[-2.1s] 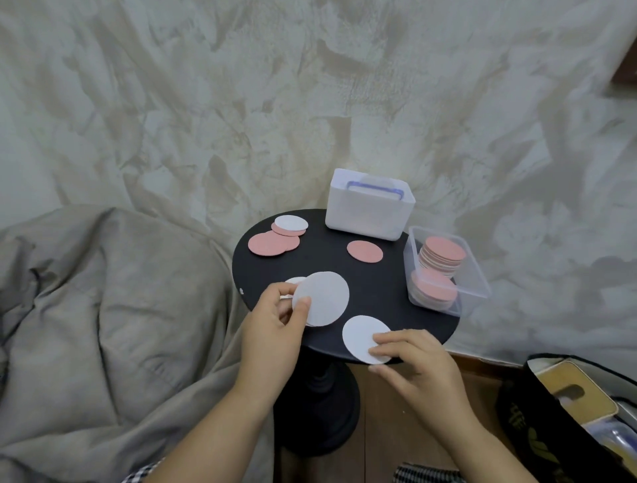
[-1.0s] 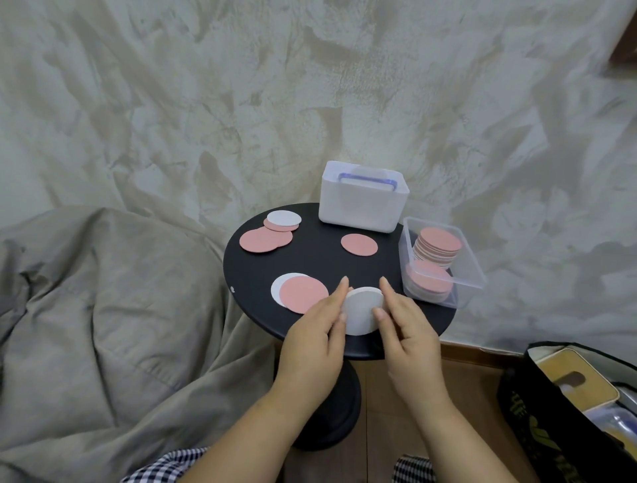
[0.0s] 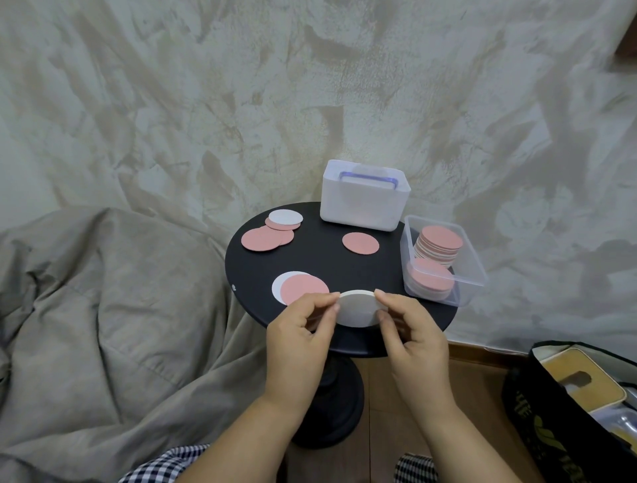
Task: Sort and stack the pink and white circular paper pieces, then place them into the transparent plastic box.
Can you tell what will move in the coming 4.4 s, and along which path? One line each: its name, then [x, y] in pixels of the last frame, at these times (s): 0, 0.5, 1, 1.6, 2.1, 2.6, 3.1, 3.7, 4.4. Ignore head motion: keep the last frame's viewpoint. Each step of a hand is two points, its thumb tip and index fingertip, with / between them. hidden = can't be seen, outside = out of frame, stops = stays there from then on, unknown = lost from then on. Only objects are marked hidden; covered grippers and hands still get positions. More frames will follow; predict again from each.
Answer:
white paper circle: [357, 309] [366, 308] [475, 245] [435, 267] [432, 270] stops
pink paper circle: [304, 289] [304, 289] [304, 289] [304, 289] [304, 289] [304, 289] [310, 294] [319, 299] [307, 285]
pink paper circle: [360, 243] [360, 243] [360, 243] [360, 243] [360, 243] [360, 243] [360, 243] [351, 248] [356, 327]
left hand: [336, 306]/[347, 294] [342, 304]/[352, 291] [427, 272]/[429, 251] [423, 274]/[423, 258] [423, 275]/[424, 259] [422, 275]/[424, 260] [351, 270]/[359, 262] [332, 324]/[329, 310] [300, 270]/[306, 271]
right hand: [382, 313]/[373, 290] [382, 311]/[378, 288] [495, 241]/[487, 219] [443, 255]/[424, 245] [438, 257]/[421, 252] [429, 271]/[423, 258] [409, 235]/[404, 232] [342, 270]/[347, 256] [370, 340]/[361, 331]

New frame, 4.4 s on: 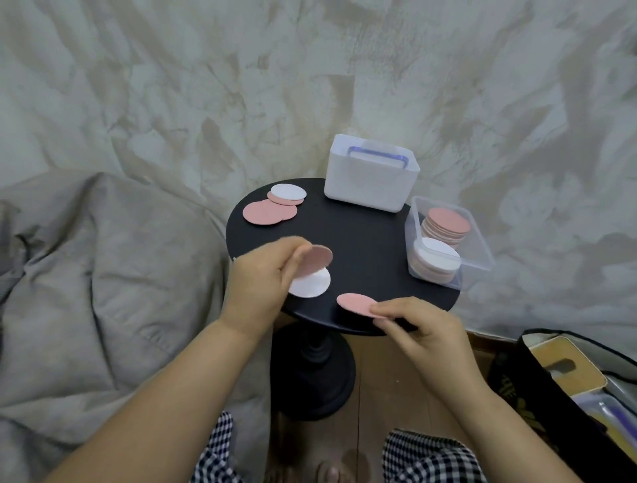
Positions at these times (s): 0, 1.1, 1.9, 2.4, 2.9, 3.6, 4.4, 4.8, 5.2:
pink paper circle: [312, 260] [255, 305] hidden hidden hidden hidden hidden hidden hidden
pink paper circle: [359, 305] [256, 273] [346, 278] [359, 254] [354, 268] hidden hidden hidden hidden
white paper circle: [310, 283] [301, 279] [360, 300] [361, 277] [355, 285] [353, 283] [402, 265] [499, 246] [455, 238]
left hand: [307, 243]/[311, 246] [236, 268]/[236, 267] [344, 297]/[352, 279] [344, 267]/[353, 238] [336, 279]/[337, 241] [328, 278]/[335, 259] [374, 252]/[383, 237] [453, 264]/[438, 230] [438, 263]/[431, 236]
right hand: [374, 319]/[365, 309] [291, 331]/[298, 274] [376, 287]/[362, 278] [380, 270]/[374, 257] [368, 286]/[368, 249] [378, 288]/[380, 247] [417, 267]/[425, 247] [515, 252]/[522, 233] [471, 234]/[464, 218]

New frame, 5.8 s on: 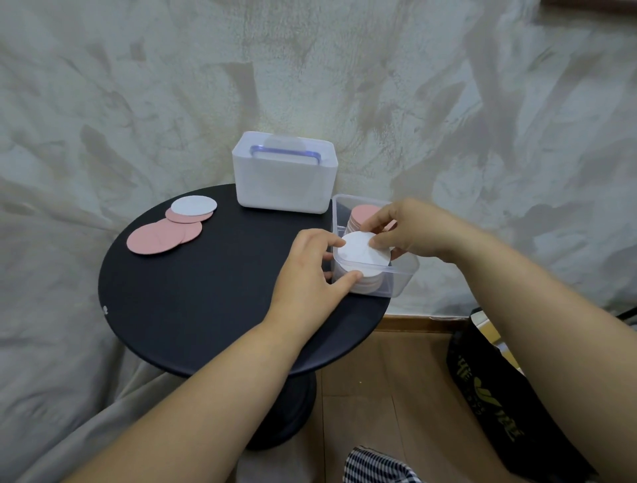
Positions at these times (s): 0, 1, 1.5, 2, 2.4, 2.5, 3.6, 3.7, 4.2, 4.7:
pink paper circle: [154, 238] [154, 238] [155, 233] [172, 256] [212, 306] [209, 305] [221, 280] [231, 283] [204, 278] [195, 285]
white paper circle: [194, 205] [194, 205] [190, 204] [234, 226] [289, 289] [289, 294] [287, 267] [285, 275] [247, 285] [234, 298]
pink paper circle: [186, 216] [186, 216] [174, 214] [213, 241] [262, 314] [262, 322] [253, 321] [253, 321] [255, 322] [231, 357]
left hand: [359, 271]/[346, 242] [278, 251]/[283, 232] [175, 257]/[166, 223] [178, 280]/[200, 251] [218, 322]/[226, 318] [208, 323]/[216, 330] [200, 283]/[216, 270] [214, 285]/[228, 270] [208, 287]/[211, 277] [193, 301]/[194, 288]
right hand: [374, 241]/[357, 233] [336, 223]/[334, 219] [178, 228]/[175, 206] [215, 250]/[216, 226] [274, 322]/[270, 297] [279, 329]/[273, 300] [302, 247]/[290, 253] [303, 250]/[287, 258] [241, 348]/[257, 280] [247, 373]/[239, 343]

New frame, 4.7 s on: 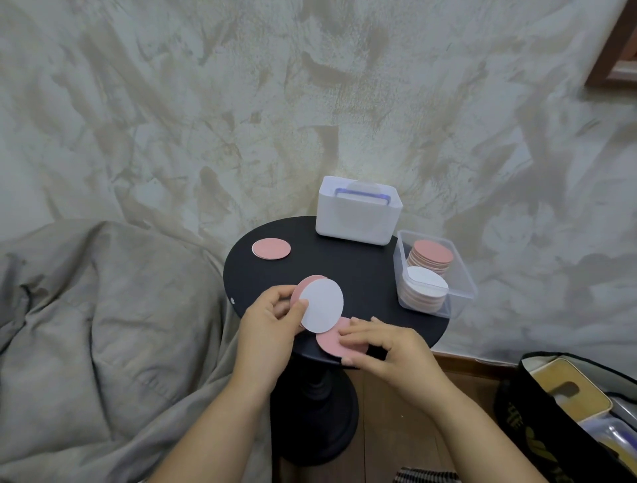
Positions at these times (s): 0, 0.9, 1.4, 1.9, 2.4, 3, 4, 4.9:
white paper circle: [320, 305] [348, 331] hidden hidden hidden hidden hidden hidden
pink paper circle: [339, 340] [357, 300] [348, 311] [347, 313] [346, 313] [456, 263] [430, 277] [430, 278]
left hand: [304, 300]/[306, 290] [332, 308]/[345, 292] [340, 315]/[337, 270] [327, 309]/[333, 293] [323, 310]/[329, 297] [417, 289]/[410, 263] [422, 292]/[415, 267] [395, 278]/[397, 260]
right hand: [340, 359]/[333, 336] [366, 295]/[369, 270] [362, 315]/[359, 277] [363, 315]/[362, 296] [367, 313]/[360, 291] [474, 260]/[473, 240] [432, 271]/[427, 258] [425, 260]/[424, 257]

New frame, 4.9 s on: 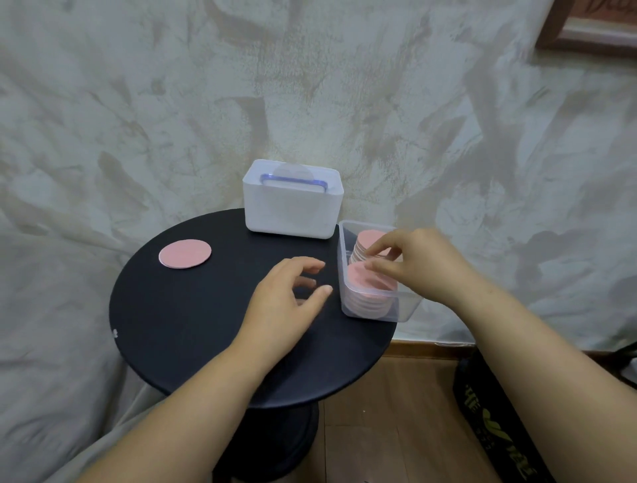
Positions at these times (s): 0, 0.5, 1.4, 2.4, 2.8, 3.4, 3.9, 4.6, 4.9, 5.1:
pink paper circle: [185, 253] [193, 256] [240, 330] [288, 342] [250, 322] [250, 324] [249, 327] hidden hidden hidden
white paper circle: hidden hidden [243, 355] [258, 344] [256, 342] [253, 346] [256, 346] [393, 266] [375, 274] [372, 275]
left hand: [328, 285]/[329, 263] [195, 275]/[193, 254] [219, 379]/[230, 323] [226, 348]/[241, 312] [223, 348]/[228, 296] [217, 355]/[215, 334] [218, 355]/[218, 334] [374, 302]/[353, 263] [369, 302]/[352, 264] [368, 303]/[356, 265]
right hand: [363, 260]/[364, 255] [215, 299]/[214, 280] [261, 333]/[263, 332] [276, 359]/[268, 347] [273, 350]/[266, 313] [286, 347]/[275, 313] [284, 352]/[273, 330] [415, 263]/[406, 249] [399, 266]/[386, 253] [392, 269]/[381, 266]

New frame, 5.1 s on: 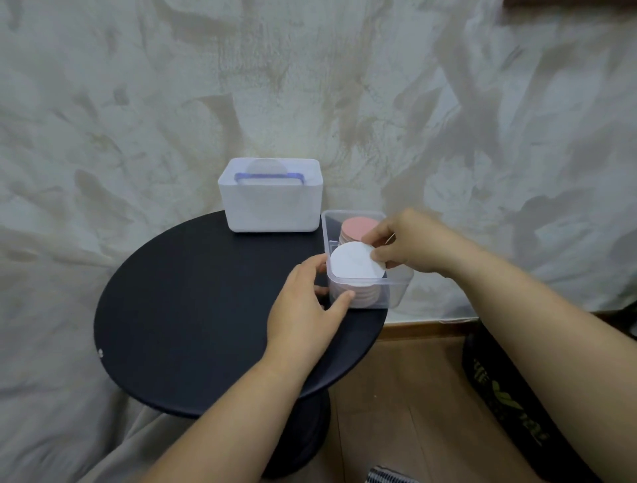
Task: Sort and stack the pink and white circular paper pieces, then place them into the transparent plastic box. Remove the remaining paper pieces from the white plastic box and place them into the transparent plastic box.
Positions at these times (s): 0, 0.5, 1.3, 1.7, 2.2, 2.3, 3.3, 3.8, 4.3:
white paper circle: [357, 263] [356, 266] [263, 291] stops
transparent plastic box: [365, 261] [365, 261] [340, 271] [295, 290] [296, 290] [295, 293] [247, 285] stops
left hand: [353, 291]/[337, 254] [351, 288]/[334, 252] [306, 292]/[297, 259] [225, 311]/[213, 270] [295, 357]/[249, 297] [286, 356]/[238, 293] [193, 315]/[163, 269] [137, 253]/[137, 224] [210, 173]/[206, 176]
right hand: [376, 254]/[365, 252] [363, 264]/[360, 254] [375, 272]/[360, 254] [343, 302]/[350, 269] [343, 285]/[344, 254] [345, 295]/[347, 262] [302, 299]/[310, 278] [334, 236]/[339, 216] [294, 184]/[301, 168]

